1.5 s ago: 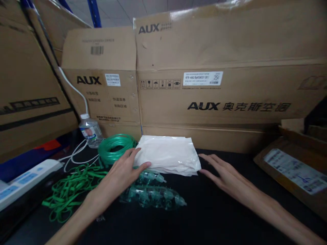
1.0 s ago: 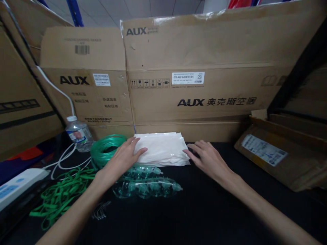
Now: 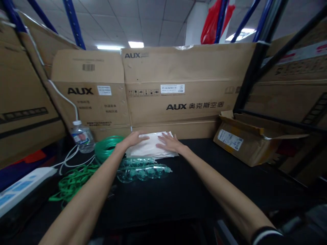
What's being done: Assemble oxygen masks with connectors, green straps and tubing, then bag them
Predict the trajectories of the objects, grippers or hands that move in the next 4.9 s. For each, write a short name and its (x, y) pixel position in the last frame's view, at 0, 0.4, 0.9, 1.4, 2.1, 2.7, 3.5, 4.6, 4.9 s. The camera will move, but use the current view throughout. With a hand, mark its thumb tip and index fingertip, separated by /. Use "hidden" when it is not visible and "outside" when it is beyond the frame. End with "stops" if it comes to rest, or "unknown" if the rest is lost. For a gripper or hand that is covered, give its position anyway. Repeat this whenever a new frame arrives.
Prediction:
clear green oxygen mask: (163, 171) (163, 171) (164, 171) (167, 163) (163, 190) (162, 190) (162, 197) stops
left hand: (148, 138)/(148, 134) (157, 166)/(158, 160) (153, 175)/(155, 165) (153, 175)/(155, 167) (155, 188)/(156, 186) (154, 189)/(158, 186) (146, 200)/(146, 194) (106, 203)/(108, 190) (110, 205)/(114, 187)
right hand: (156, 145)/(158, 137) (162, 167)/(159, 158) (161, 173)/(159, 167) (169, 164)/(168, 160) (160, 200)/(160, 184) (158, 208)/(158, 180) (158, 205)/(155, 190) (158, 202)/(155, 190) (158, 202)/(154, 190)

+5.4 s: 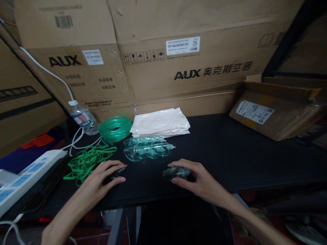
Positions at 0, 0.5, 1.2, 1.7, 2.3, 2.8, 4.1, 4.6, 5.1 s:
clear green oxygen mask: (175, 174) (174, 173) (183, 175) (179, 181) stops
metal nose clip: hidden (133, 167) (173, 175) (168, 174) (170, 174) (172, 176) (169, 174) stops
left hand: (124, 180)/(126, 167) (139, 177)/(139, 162) (176, 184)/(179, 167) (171, 181)/(172, 167) (171, 182)/(174, 170) (171, 182)/(175, 170) (168, 179)/(172, 170) (168, 180)/(174, 170) (167, 179)/(171, 169)
right hand: (172, 181)/(168, 169) (172, 183)/(169, 167) (175, 176)/(173, 176) (176, 184)/(171, 182) (179, 183)/(173, 182) (178, 187)/(174, 185) (179, 189)/(172, 182) (180, 185)/(174, 184) (180, 187)/(171, 181)

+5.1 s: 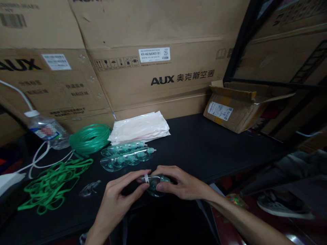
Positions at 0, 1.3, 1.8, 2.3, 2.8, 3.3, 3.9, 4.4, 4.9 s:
clear green oxygen mask: (157, 184) (157, 170) (156, 170) (153, 166) (153, 171) (151, 172) (154, 173) stops
metal nose clip: (147, 179) (148, 164) stops
left hand: (146, 184)/(149, 173) (146, 168)/(146, 162) (147, 167)/(149, 162) (146, 169)/(144, 159) (147, 169)/(144, 161) (144, 168)/(144, 163) (146, 169)/(146, 164) (146, 169)/(146, 164) (148, 170)/(148, 166)
right hand: (156, 190)/(148, 185) (156, 175)/(148, 165) (156, 178)/(147, 167) (155, 171)/(147, 164) (150, 174)/(153, 169) (151, 169)/(148, 176) (153, 170)/(150, 170) (153, 172)/(149, 172) (154, 172)/(149, 171)

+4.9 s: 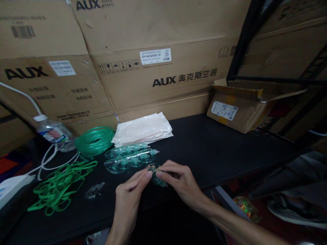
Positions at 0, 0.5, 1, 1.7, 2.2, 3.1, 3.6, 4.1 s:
clear green oxygen mask: (157, 176) (157, 177) (167, 182) (159, 174) (158, 179) (158, 177) stops
metal nose clip: (152, 168) (154, 179) (157, 181) (149, 174) (149, 181) (149, 179) stops
left hand: (151, 173)/(151, 168) (149, 179)/(146, 164) (159, 185)/(162, 190) (150, 178)/(149, 167) (153, 187)/(151, 174) (153, 188)/(151, 173) (151, 177)/(155, 169) (150, 177)/(155, 175)
right hand: (157, 175)/(152, 174) (159, 178)/(156, 182) (160, 171)/(158, 178) (161, 184)/(156, 167) (161, 190)/(156, 172) (161, 189)/(157, 170) (161, 190)/(156, 168) (162, 191)/(157, 172)

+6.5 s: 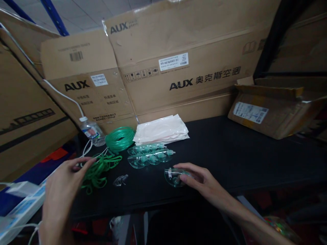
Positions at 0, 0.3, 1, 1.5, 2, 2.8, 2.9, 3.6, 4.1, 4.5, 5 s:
clear green oxygen mask: (175, 177) (175, 177) (182, 169) (202, 154) (208, 151) (203, 156) (203, 156) (187, 156) (187, 160) stops
metal nose clip: (170, 173) (170, 173) (178, 162) (198, 149) (206, 144) (199, 150) (198, 149) hidden hidden hidden hidden
green elastic strap: (96, 163) (107, 161) (135, 154) (164, 147) (144, 192) (136, 190) (136, 189) (134, 189) (136, 187) stops
right hand: (180, 177)/(173, 170) (181, 176)/(173, 169) (188, 163)/(178, 163) (210, 150)/(201, 153) (219, 149)/(208, 147) (211, 151)/(200, 156) (211, 151)/(200, 156) (188, 159)/(184, 152) (186, 166)/(181, 156) stops

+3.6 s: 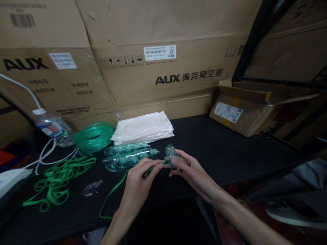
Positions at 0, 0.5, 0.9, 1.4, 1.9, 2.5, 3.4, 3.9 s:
clear green oxygen mask: (171, 157) (170, 161) (171, 162) (171, 162) (170, 163) (170, 163) (164, 167) (172, 168)
green elastic strap: (106, 201) (108, 198) (108, 199) (108, 197) (108, 198) (108, 199) (106, 200) (109, 195)
left hand: (161, 166)/(165, 163) (162, 169)/(167, 169) (162, 170)/(167, 166) (160, 167)/(163, 168) (162, 169)/(166, 169) (166, 175)/(165, 159) (161, 176)/(163, 169) (165, 181)/(166, 168)
right hand: (172, 160)/(168, 152) (170, 167)/(165, 157) (170, 167)/(165, 156) (171, 167)/(165, 156) (169, 170)/(165, 157) (171, 172)/(168, 165) (182, 166)/(180, 170) (170, 176)/(167, 163)

